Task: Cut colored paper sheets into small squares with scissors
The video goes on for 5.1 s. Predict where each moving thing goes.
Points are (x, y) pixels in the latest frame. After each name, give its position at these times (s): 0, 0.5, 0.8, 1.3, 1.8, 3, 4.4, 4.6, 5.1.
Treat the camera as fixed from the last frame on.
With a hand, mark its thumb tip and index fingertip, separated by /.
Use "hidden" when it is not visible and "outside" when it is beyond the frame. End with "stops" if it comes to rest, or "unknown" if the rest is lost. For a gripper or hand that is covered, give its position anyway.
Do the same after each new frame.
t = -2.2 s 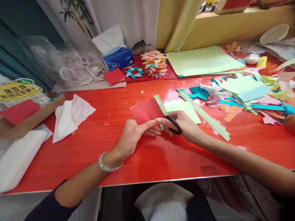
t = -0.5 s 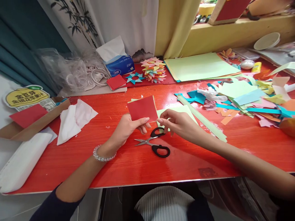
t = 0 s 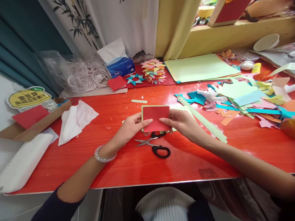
red paper square: (156, 118) (164, 104) (173, 91) (170, 94) (180, 85) (196, 92) hidden (180, 161) (182, 118)
small light green paper square: (143, 114) (144, 109) (124, 98) (114, 102) stops
short light green paper strip: (124, 121) (124, 121) (124, 121) (124, 121) (133, 120) (157, 120) hidden hidden hidden
short light green paper strip: hidden hidden (148, 119) (148, 119) (148, 119) (154, 123) hidden hidden hidden
left hand: (153, 120)/(154, 118) (145, 113)/(145, 115) (124, 103)/(123, 105) (112, 106)/(105, 100) (133, 120)/(128, 121) (152, 124)/(149, 128) (247, 92)/(243, 86) (249, 81)/(236, 84) (162, 118)/(157, 114)
right hand: (159, 118)/(159, 121) (170, 103)/(176, 107) (177, 97)/(181, 100) (176, 98)/(181, 101) (189, 87)/(191, 90) (207, 91)/(210, 94) (178, 161)/(176, 163) (182, 147)/(184, 146) (189, 111)/(195, 114)

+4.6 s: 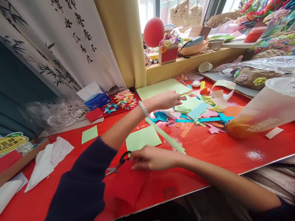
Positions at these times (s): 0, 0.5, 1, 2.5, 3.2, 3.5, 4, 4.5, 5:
red paper square: (130, 185) (143, 139) (141, 135) (129, 128) (130, 131) (131, 130) (131, 130) (130, 131) (123, 137)
light green rectangular paper sheet: (143, 139) (140, 141) (137, 133) (140, 123) (140, 125) (140, 126) (141, 125) (139, 124) (132, 131)
left hand: (182, 103)/(178, 105) (131, 142)/(127, 138) (126, 129)/(124, 128) (127, 127)/(127, 124) (129, 134)/(130, 128) (129, 132)/(129, 126) (131, 134)/(129, 130) (130, 134)/(123, 136) (122, 140)/(120, 138)
right hand: (133, 170)/(137, 169) (147, 133)/(153, 134) (145, 130)/(150, 132) (149, 124)/(149, 123) (149, 125)/(149, 124) (149, 126)/(148, 125) (148, 125)/(144, 120) (147, 124)/(146, 120) (143, 132)/(140, 133)

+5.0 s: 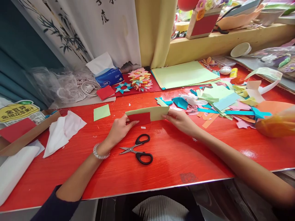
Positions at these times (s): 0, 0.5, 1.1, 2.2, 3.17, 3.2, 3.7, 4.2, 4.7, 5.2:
black-handled scissors: (138, 150) (138, 150) (138, 150) (138, 150) (138, 150) (138, 150) (138, 150) (138, 150) (140, 148) (149, 126)
red paper square: (139, 118) (145, 116) (147, 117) (147, 119) (133, 113) (133, 113) (133, 114) (129, 110) (121, 108) (110, 100)
light green rectangular paper sheet: (148, 114) (157, 108) (159, 109) (159, 109) (142, 103) (142, 103) (142, 103) (136, 100) (129, 99) (118, 85)
left hand: (138, 122)/(135, 120) (146, 122)/(137, 123) (148, 124)/(142, 123) (147, 123)/(147, 122) (136, 117)/(133, 124) (136, 117)/(133, 125) (136, 118)/(133, 125) (133, 114)/(129, 123) (124, 112)/(124, 114) (115, 105)/(113, 114)
right hand: (164, 116)/(158, 117) (167, 116)/(157, 110) (159, 124)/(155, 125) (159, 125)/(156, 127) unknown

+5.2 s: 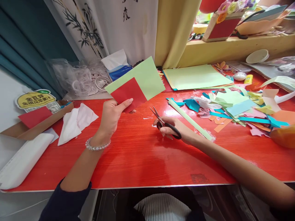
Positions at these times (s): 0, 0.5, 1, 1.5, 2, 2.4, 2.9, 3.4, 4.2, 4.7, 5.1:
black-handled scissors: (164, 124) (167, 122) (168, 122) (167, 122) (168, 123) (168, 123) (169, 123) (168, 123) (169, 122) stops
red paper square: (129, 95) (140, 101) (140, 102) (140, 102) (140, 102) (140, 103) (145, 106) (145, 107) (147, 110) (150, 112) (152, 114)
light green rectangular paper sheet: (139, 81) (152, 87) (152, 88) (152, 87) (151, 88) (150, 89) (155, 94) (154, 95) (158, 99) (161, 101) (162, 102)
left hand: (133, 100)/(131, 109) (145, 106)/(144, 115) (145, 107)/(144, 116) (145, 106)/(146, 115) (145, 107)/(146, 115) (145, 108)/(144, 117) (148, 111)/(146, 121) (149, 111)/(147, 121) (151, 115)/(149, 124) (153, 117)/(152, 126) (155, 117)/(153, 127)
right hand: (156, 130)/(155, 127) (160, 126)/(155, 122) (160, 126)/(159, 126) (160, 126)/(161, 127) (159, 125)/(163, 129) (159, 124)/(164, 130) (159, 123)/(166, 131) (159, 124)/(167, 131) (158, 123)/(170, 131) (160, 120)/(170, 132) (162, 119)/(170, 132)

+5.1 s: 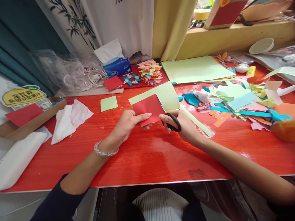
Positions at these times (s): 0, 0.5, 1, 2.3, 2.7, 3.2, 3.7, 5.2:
black-handled scissors: (169, 118) (168, 118) (169, 117) (184, 104) (183, 102) (165, 120) stops
red paper square: (149, 110) (149, 110) (150, 112) (154, 111) (143, 105) (133, 98) (135, 100) (139, 104)
light green rectangular paper sheet: (159, 96) (160, 97) (162, 98) hidden (157, 115) stops
small light green paper square: hidden hidden hidden (163, 101) (155, 99) (147, 90) (149, 93) (151, 96)
left hand: (152, 113)/(150, 124) (153, 114)/(151, 124) (155, 117)/(152, 127) (153, 112)/(158, 112) (154, 113)/(155, 114) (145, 104)/(144, 108) (148, 106)/(147, 109) (150, 110)/(152, 118)
right hand: (159, 114)/(168, 128) (158, 115)/(169, 128) (159, 114)/(169, 127) (167, 110)/(177, 106) (166, 107)/(171, 101) (154, 127)/(154, 124) (154, 127)/(155, 124) (155, 123)/(165, 130)

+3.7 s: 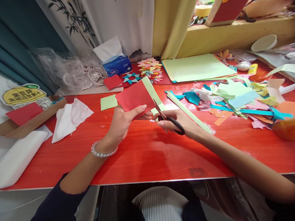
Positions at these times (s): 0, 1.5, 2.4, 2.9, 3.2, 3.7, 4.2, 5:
black-handled scissors: (166, 119) (165, 119) (167, 120) (169, 118) (169, 118) (171, 110) (171, 109) (177, 103)
red paper square: (135, 98) (139, 102) (144, 106) (147, 110) (148, 110) (146, 109) (154, 115) (156, 108)
small light green paper square: (149, 91) (151, 95) hidden hidden hidden hidden (143, 114) (143, 112)
left hand: (148, 105)/(147, 107) (150, 108)/(152, 116) (154, 113)/(156, 118) (157, 116)/(159, 121) (158, 117)/(159, 122) (155, 116)/(155, 117) (156, 117)/(157, 117) (150, 108)/(150, 111)
right hand: (154, 125)/(155, 123) (155, 122)/(165, 128) (154, 118)/(166, 128) (155, 116)/(167, 127) (156, 116)/(168, 126) (160, 108)/(168, 119) (159, 115)/(164, 112) (163, 110)/(170, 104)

